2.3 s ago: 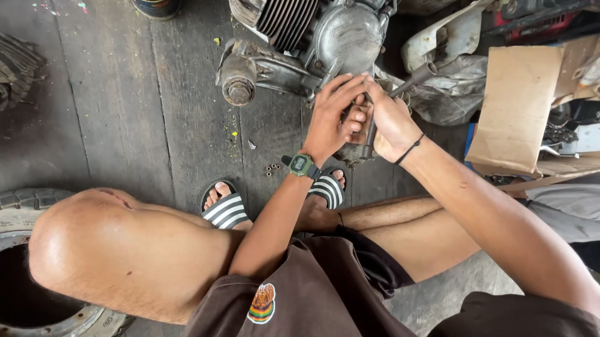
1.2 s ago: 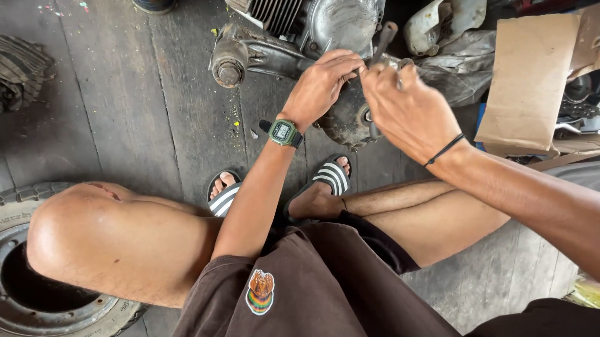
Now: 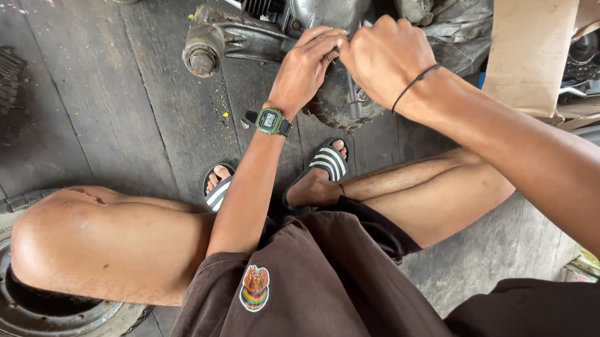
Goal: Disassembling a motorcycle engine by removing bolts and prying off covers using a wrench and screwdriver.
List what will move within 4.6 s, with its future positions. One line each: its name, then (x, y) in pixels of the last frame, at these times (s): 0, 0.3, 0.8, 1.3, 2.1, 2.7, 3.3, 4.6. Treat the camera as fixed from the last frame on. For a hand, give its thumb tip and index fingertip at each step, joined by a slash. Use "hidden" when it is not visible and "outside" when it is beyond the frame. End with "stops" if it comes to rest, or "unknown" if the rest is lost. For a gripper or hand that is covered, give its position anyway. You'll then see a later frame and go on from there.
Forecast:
Y-shaped socket wrench: (349, 56) (352, 55) (347, 49) (345, 54) (354, 49) (373, 60) (380, 57) (353, 57)
left hand: (335, 55)/(345, 41) (333, 56)/(343, 48) (328, 55)/(344, 36) (328, 56)/(336, 48) (335, 58)/(334, 29) (327, 55)/(334, 33) (326, 52)/(328, 38) (329, 57)/(335, 36)
right hand: (347, 42)/(374, 50) (360, 43)/(367, 23) (349, 46)/(351, 45) (348, 35)/(364, 42) (349, 47)/(370, 74) (380, 65)/(377, 46) (371, 60)/(383, 66) (358, 74)/(350, 31)

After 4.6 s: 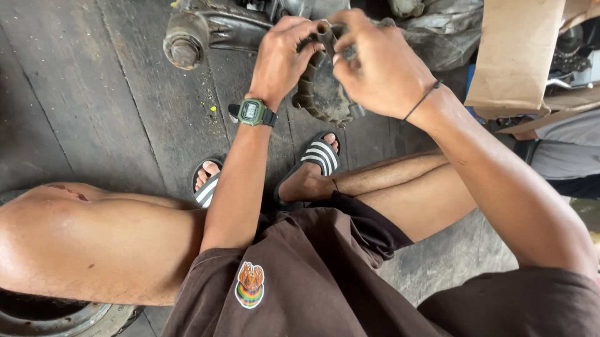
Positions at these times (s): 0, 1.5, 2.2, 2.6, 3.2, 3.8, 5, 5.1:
Y-shaped socket wrench: (341, 45) (345, 57) (339, 43) (344, 48) (340, 38) (347, 39) stops
left hand: (317, 46)/(323, 24) (328, 47)/(336, 31) (331, 50)/(335, 35) (327, 47)/(334, 34) (325, 44)/(332, 28) (328, 54)/(339, 36) (325, 52)/(341, 22) (322, 55)/(342, 21)
right hand: (346, 61)/(337, 16) (344, 62)/(368, 27) (337, 53)/(328, 53) (342, 64)/(362, 40) (341, 39)/outside (339, 57)/outside (349, 53)/(341, 51) (348, 52)/(343, 51)

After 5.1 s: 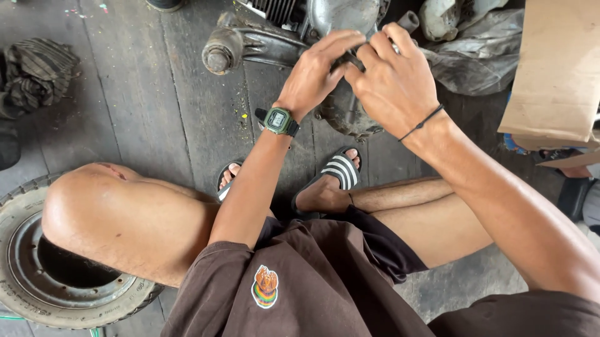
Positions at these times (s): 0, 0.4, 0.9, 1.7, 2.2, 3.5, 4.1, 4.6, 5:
Y-shaped socket wrench: (364, 56) (361, 62) (356, 74) (238, 131) (216, 139) (227, 137) (233, 132) stops
small hex nut: hidden hidden hidden (331, 73) (283, 158) hidden hidden hidden hidden
left hand: (342, 69)/(362, 38) (352, 68)/(352, 57) (357, 69)/(351, 59) (252, 137)/(247, 135) (227, 158)/(216, 149) (242, 150)/(237, 146) (268, 154)/(270, 151) (269, 157)/(270, 154) (295, 151)/(291, 150)
right hand: (365, 66)/(360, 64) (367, 69)/(368, 34) (409, 60)/(403, 48) (337, 74)/(327, 71) (283, 159)/(279, 152) (327, 73)/(332, 59) (347, 58)/(347, 64) unknown

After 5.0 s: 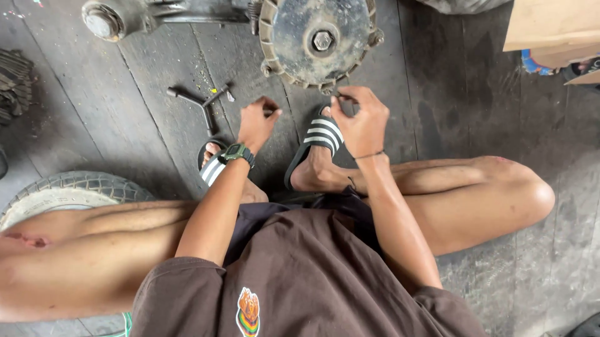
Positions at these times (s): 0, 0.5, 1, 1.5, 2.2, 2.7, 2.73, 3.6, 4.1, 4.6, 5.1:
left hand: (279, 113)/(275, 112) (301, 111)/(299, 107) (314, 106)/(312, 99) (309, 109)/(307, 103) (258, 107)/(259, 103) (258, 120)/(260, 116) (259, 119)/(262, 115) (243, 112)/(242, 104) (229, 114)/(222, 101) (229, 85)/(229, 73) (280, 47)/(268, 31)
right hand: (336, 101)/(341, 94) (329, 104)/(332, 97) (324, 96)/(332, 90) (325, 98)/(337, 94) (291, 126)/(292, 114) (271, 126)/(270, 113) (270, 124)/(270, 111) (283, 118)/(285, 111) (279, 119)/(277, 108) outside (385, 51)/(388, 36)

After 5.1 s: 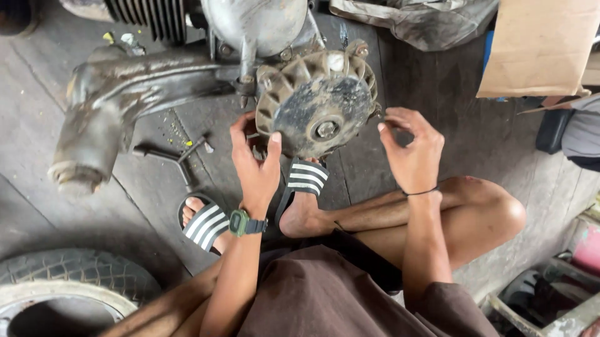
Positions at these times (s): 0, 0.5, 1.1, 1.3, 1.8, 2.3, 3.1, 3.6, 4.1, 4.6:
left hand: (273, 133)/(256, 112) (283, 141)/(252, 121) (281, 137)/(253, 115) stops
right hand: (382, 128)/(385, 116) (378, 124)/(384, 118) (384, 99)/(394, 85) (368, 63)/(367, 44) (363, 45)/(367, 40) (380, 52)/(382, 52) (384, 123)/(381, 121) (374, 125)/(382, 120) (375, 121)/(382, 118) (375, 123)/(382, 114)

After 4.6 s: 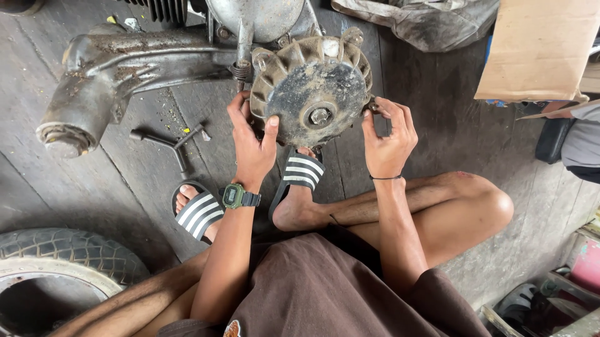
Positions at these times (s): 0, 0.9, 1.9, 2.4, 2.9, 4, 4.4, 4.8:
left hand: (275, 116)/(251, 93) (280, 123)/(257, 98) (275, 117)/(255, 94) (276, 112)/(258, 87) (274, 103)/(255, 80) (274, 134)/(255, 106) (207, 148)/(207, 140) (214, 147)/(216, 137)
right hand: (369, 110)/(376, 100) (373, 118)/(381, 110) (385, 88)/(393, 79) (355, 44)/(359, 29) (357, 34)/(357, 17) (364, 61)/(374, 33) (266, 198)/(263, 182) (258, 159)/(260, 154)

